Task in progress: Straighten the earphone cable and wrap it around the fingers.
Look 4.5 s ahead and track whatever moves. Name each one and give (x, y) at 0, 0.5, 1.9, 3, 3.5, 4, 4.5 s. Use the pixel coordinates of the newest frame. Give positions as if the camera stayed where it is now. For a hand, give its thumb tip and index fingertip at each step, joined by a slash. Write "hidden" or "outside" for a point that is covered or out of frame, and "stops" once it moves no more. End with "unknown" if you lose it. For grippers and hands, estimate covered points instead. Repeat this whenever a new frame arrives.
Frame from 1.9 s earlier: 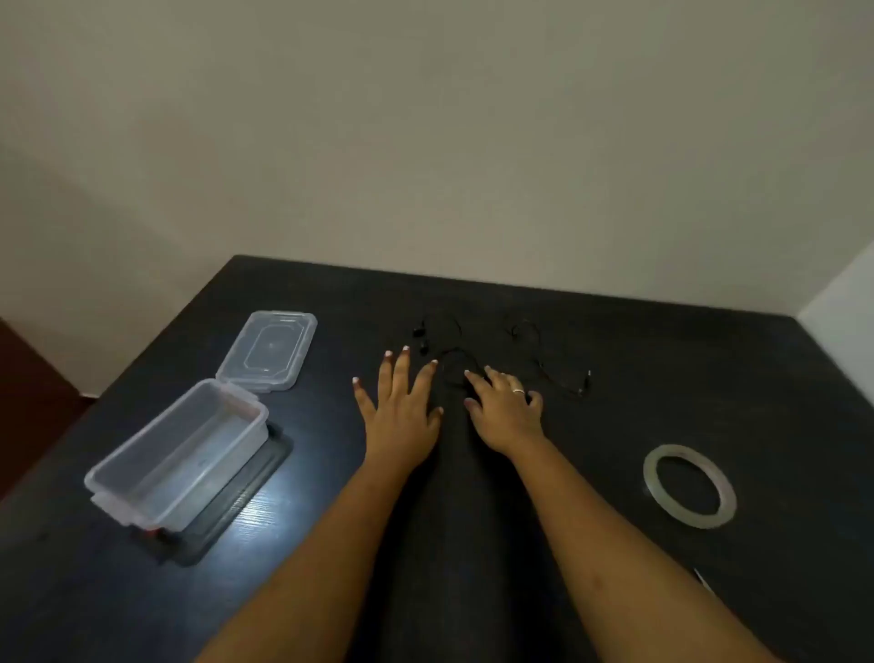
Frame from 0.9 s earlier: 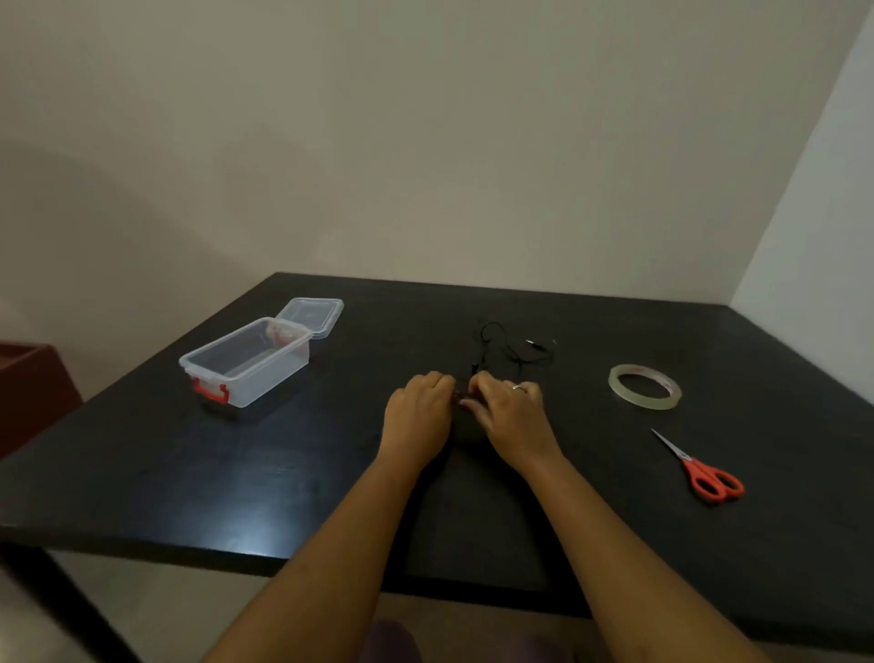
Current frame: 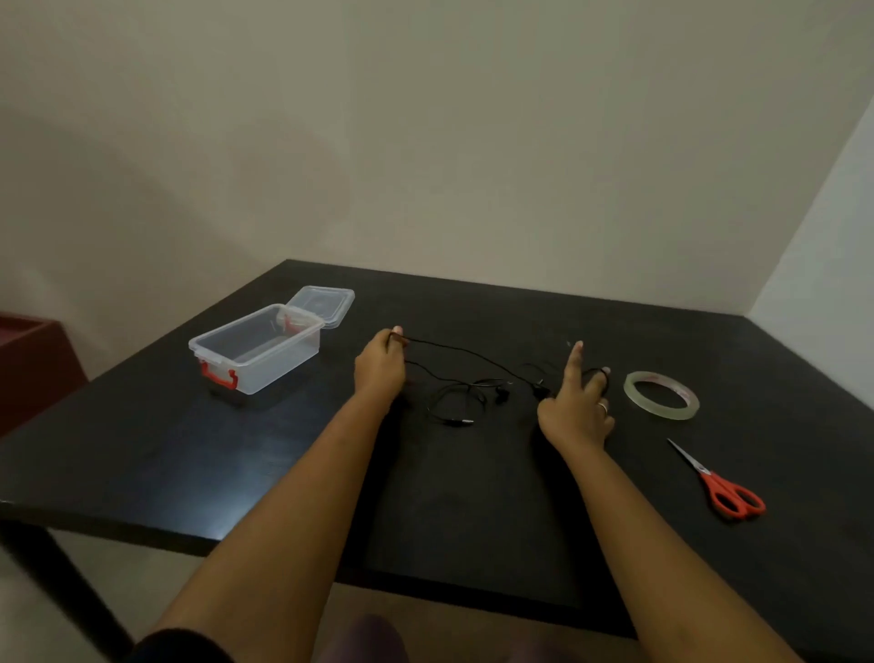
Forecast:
black wired earphones: (478, 383) (482, 369) (488, 379) (452, 395) stops
left hand: (394, 323)/(407, 340) (452, 320)/(462, 327) (481, 350)/(494, 331) (384, 311)/(396, 316) (453, 331)/(456, 312) (476, 325)/(487, 321) (467, 345)/(488, 326)
right hand: (549, 402)/(585, 344) (546, 371)/(552, 361) (514, 342)/(508, 350) (538, 338)/(533, 355) (548, 327)/(539, 337) (483, 349)/(472, 338) (491, 349)/(471, 339)

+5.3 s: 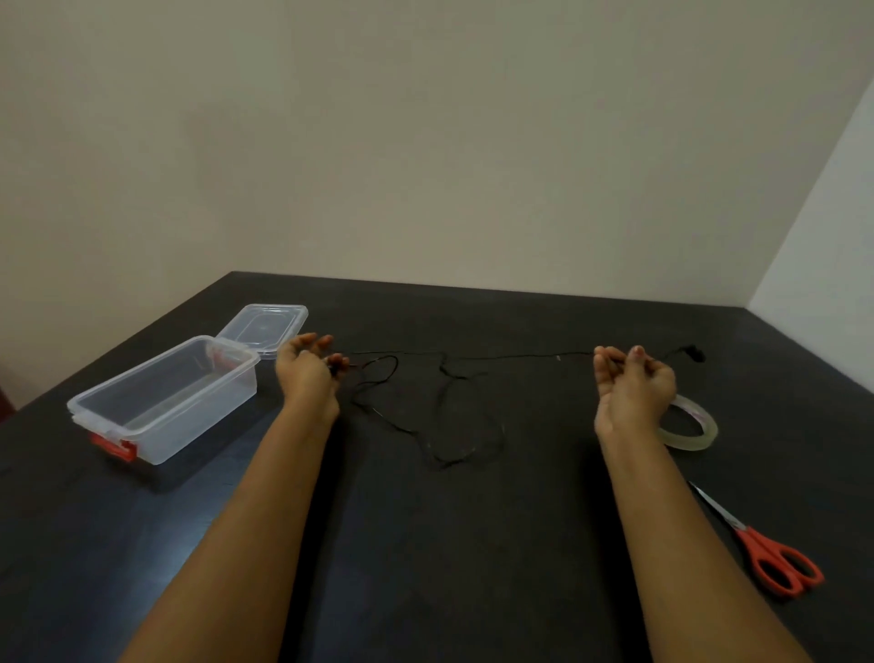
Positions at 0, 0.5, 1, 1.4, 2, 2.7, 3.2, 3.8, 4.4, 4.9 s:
black wired earphones: (440, 376) (452, 386) (409, 370) (390, 377) (388, 376) (435, 392) (442, 391) (444, 408) (457, 425) (465, 394)
left hand: (314, 358)/(316, 338) (399, 345)/(420, 330) (458, 340)/(479, 355) (461, 328)/(484, 358) (500, 427)/(483, 353) (444, 367)/(466, 345) (379, 335)/(400, 327) (326, 339)/(332, 347) (473, 344)/(472, 369) (374, 322)/(381, 339)
right hand: (640, 349)/(636, 350) (578, 339)/(558, 339) (460, 371)/(461, 375) (452, 367)/(448, 342) (457, 370)/(443, 331) (436, 386)/(435, 397) (526, 329)/(515, 353) (519, 360)/(526, 390) (475, 359)/(472, 369) (576, 335)/(572, 351)

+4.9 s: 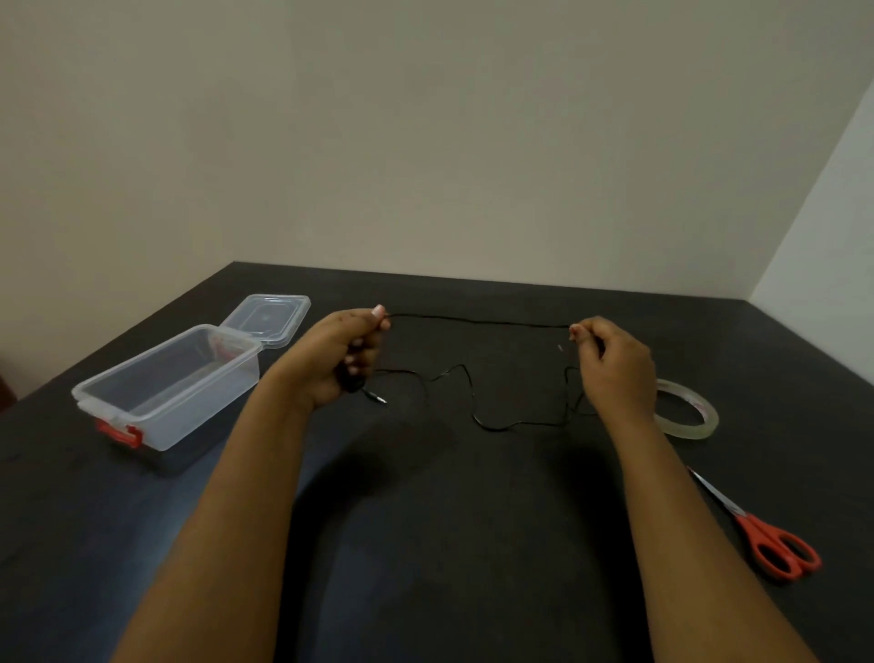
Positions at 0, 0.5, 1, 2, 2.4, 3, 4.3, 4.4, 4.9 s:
black wired earphones: (470, 383) (457, 398) (448, 386) (448, 385) (450, 406) (433, 401) (364, 383) (350, 382) (355, 393)
left hand: (379, 311)/(386, 328) (456, 327)/(459, 307) (379, 370)/(363, 372) (394, 338)/(391, 349) (480, 339)/(465, 363) (374, 323)/(373, 313) (457, 336)/(462, 344) (436, 328)/(438, 341) (478, 403)/(486, 400)
right hand: (580, 325)/(576, 340) (459, 348)/(459, 358) (493, 344)/(490, 351) (505, 337)/(507, 356) (480, 345)/(480, 354) (507, 340)/(511, 352) (489, 348)/(487, 351) (499, 345)/(499, 347) (547, 326)/(541, 327)

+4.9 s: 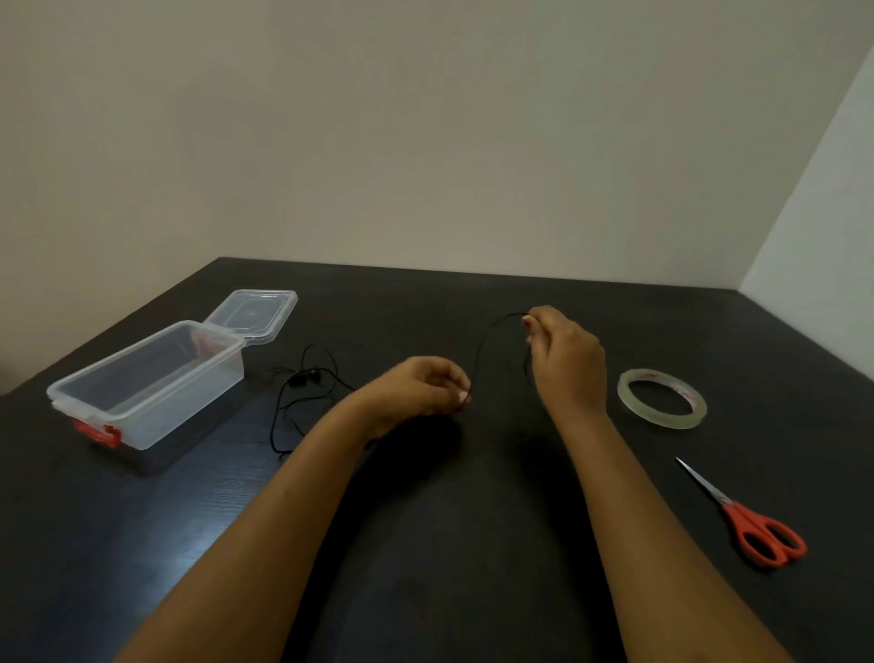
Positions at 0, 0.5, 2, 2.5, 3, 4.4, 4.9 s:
black wired earphones: (339, 388) (360, 386) (336, 392) (432, 405) (425, 373) (422, 346) (445, 359)
left hand: (463, 396)/(472, 394) (451, 341)/(464, 338) (395, 313)/(400, 298) (470, 360)/(499, 334) (427, 307)/(427, 260) (409, 301)/(414, 267) (446, 343)/(467, 320)
right hand: (533, 317)/(527, 319) (485, 332)/(465, 333) (407, 389)/(409, 410) (500, 313)/(494, 316) (438, 341)/(430, 362) (438, 356)/(423, 373) (471, 315)/(465, 324)

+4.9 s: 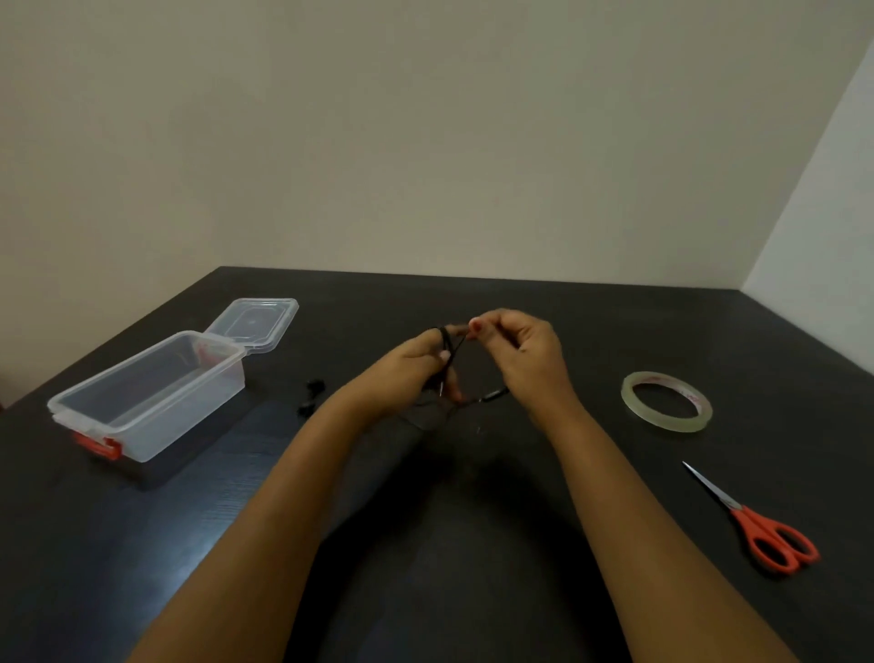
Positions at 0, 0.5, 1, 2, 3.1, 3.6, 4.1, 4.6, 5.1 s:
black wired earphones: (445, 366) (418, 335) (388, 344) (422, 337) (452, 376) (441, 359) (446, 369) (443, 380) (448, 380)
left hand: (446, 351)/(467, 326) (425, 304)/(456, 275) (381, 316)/(382, 278) (419, 324)/(441, 301) (460, 355)/(494, 368) (434, 330)/(472, 321) (439, 337)/(444, 360) (431, 343)/(443, 359) (432, 348)/(440, 363)
right hand: (470, 322)/(464, 331) (438, 340)/(437, 376) (425, 358)/(418, 385) (435, 358)/(418, 367) (476, 330)/(464, 333) (458, 340)/(428, 343) (461, 350)/(444, 358) (455, 369)/(435, 348) (462, 371)/(439, 369)

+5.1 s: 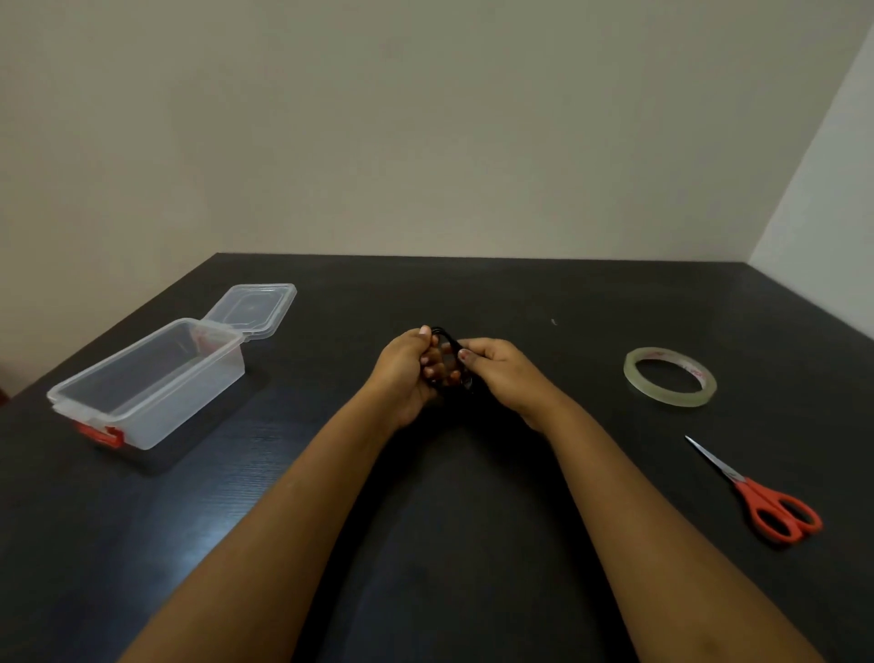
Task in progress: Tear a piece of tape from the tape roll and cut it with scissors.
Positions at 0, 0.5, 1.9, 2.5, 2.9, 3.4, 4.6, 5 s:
black wired earphones: (447, 360) (478, 380) (446, 396) stops
roll of clear tape: (669, 377) (669, 377) (481, 321) (435, 334) (428, 323) (460, 355) (463, 329) (455, 348)
left hand: (430, 329)/(439, 343) (447, 341)/(462, 364) (460, 321)/(452, 273) (422, 306)/(423, 291) (423, 312)/(417, 290) (451, 321)/(442, 312) (439, 324)/(449, 320) (443, 311)/(447, 293)
right hand: (461, 351)/(438, 350) (596, 344)/(609, 326) (502, 298)/(490, 300) (477, 331)/(459, 316) (460, 351)/(453, 310) (479, 324)/(466, 302) (484, 310)/(495, 298) (480, 312)/(487, 311)

